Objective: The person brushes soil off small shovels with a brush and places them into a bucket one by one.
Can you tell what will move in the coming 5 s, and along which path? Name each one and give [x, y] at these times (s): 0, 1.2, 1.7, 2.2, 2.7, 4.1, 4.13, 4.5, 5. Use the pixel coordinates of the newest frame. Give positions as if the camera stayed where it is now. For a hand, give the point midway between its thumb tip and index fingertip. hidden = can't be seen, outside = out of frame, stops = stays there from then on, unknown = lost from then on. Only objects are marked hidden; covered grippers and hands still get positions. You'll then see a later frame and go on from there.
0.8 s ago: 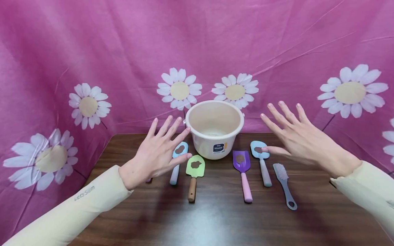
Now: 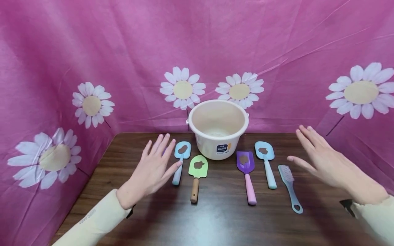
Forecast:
green shovel with wooden handle: [197, 176] [196, 177] [197, 177] [196, 174] [195, 178] [209, 191] stops
light blue scrub brush: [291, 188] hidden hidden [304, 179] [293, 166] [224, 188] [224, 188] [225, 182] [226, 178]
left hand: [181, 153] [199, 188] [202, 188] [204, 186] [204, 190] [221, 206] [221, 207] [219, 208] [218, 209]

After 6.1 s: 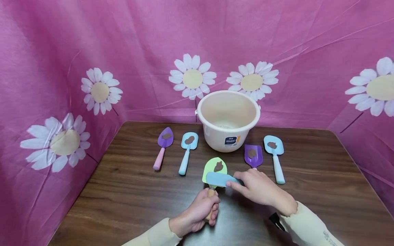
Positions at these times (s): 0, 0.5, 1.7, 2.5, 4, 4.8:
green shovel with wooden handle: [213, 186] [214, 191] [213, 192] [214, 188] [214, 189] [218, 195]
light blue scrub brush: [233, 182] [236, 174] [231, 184] [243, 159] [228, 185] [244, 166]
left hand: [223, 202] [223, 209] [224, 208] [226, 207] [225, 206] [228, 212]
right hand: [238, 187] [239, 178] [236, 189] [248, 166] [234, 189] [248, 174]

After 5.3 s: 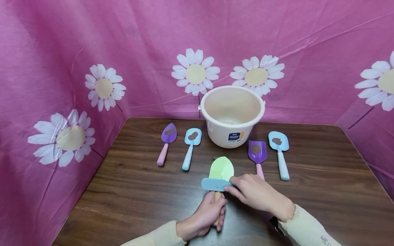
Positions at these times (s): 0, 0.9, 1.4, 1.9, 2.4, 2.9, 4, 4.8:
green shovel with wooden handle: [219, 188] [219, 189] [217, 188] [219, 191] [219, 187] [218, 188] [217, 184] [216, 179]
light blue scrub brush: [229, 186] [245, 162] [232, 186] [245, 165] [232, 179] [237, 174] [236, 175] [253, 155]
left hand: [231, 205] [230, 206] [228, 206] [229, 209] [229, 205] [229, 206] [227, 201] [225, 191]
right hand: [236, 192] [249, 170] [240, 192] [251, 172] [239, 185] [244, 179] [242, 181] [260, 163]

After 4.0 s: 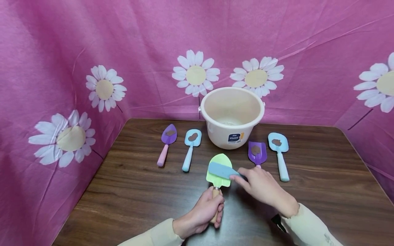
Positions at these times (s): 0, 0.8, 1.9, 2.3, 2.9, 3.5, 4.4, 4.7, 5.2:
green shovel with wooden handle: [217, 185] [216, 180] [218, 181] [221, 183] [221, 185] [218, 182] [220, 180] [222, 181] [227, 187]
light blue scrub brush: [236, 176] [253, 156] [235, 175] [230, 178] [249, 161] [236, 180] [246, 164] [237, 175] [245, 157]
left hand: [228, 202] [225, 192] [227, 190] [230, 196] [230, 200] [227, 196] [231, 194] [235, 196] [240, 205]
right hand: [242, 181] [260, 163] [241, 182] [237, 185] [254, 169] [246, 184] [252, 171] [247, 180] [248, 164]

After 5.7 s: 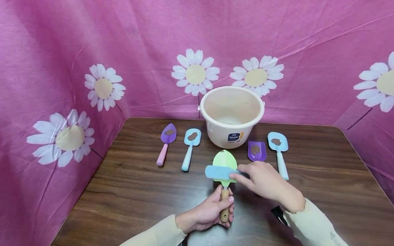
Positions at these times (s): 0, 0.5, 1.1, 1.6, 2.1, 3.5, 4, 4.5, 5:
light blue scrub brush: [235, 175] [239, 164] [235, 171] [237, 168] [245, 157] [233, 175] [235, 173] [247, 154] [243, 175]
right hand: [243, 179] [244, 171] [242, 177] [243, 175] [251, 165] [243, 180] [243, 177] [253, 162] [252, 181]

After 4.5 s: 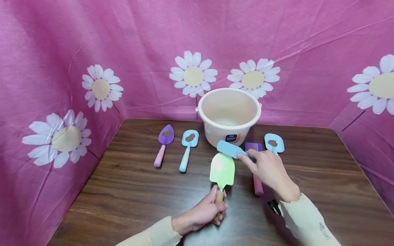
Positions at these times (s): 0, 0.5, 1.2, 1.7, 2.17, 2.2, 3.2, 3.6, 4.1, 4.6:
green shovel with wooden handle: [222, 185] [219, 181] [221, 190] [215, 175] [205, 146] [204, 144] [212, 114] [215, 114] [219, 115] [216, 122]
light blue scrub brush: [244, 155] [240, 175] [252, 157] [252, 159] [250, 162] [250, 162] [248, 165] stops
left hand: [232, 204] [230, 201] [230, 212] [224, 194] [210, 161] [209, 158] [210, 121] [213, 119] [216, 119] [204, 116]
right hand: [250, 163] [249, 182] [257, 162] [256, 164] [259, 169] [259, 169] [258, 171] stops

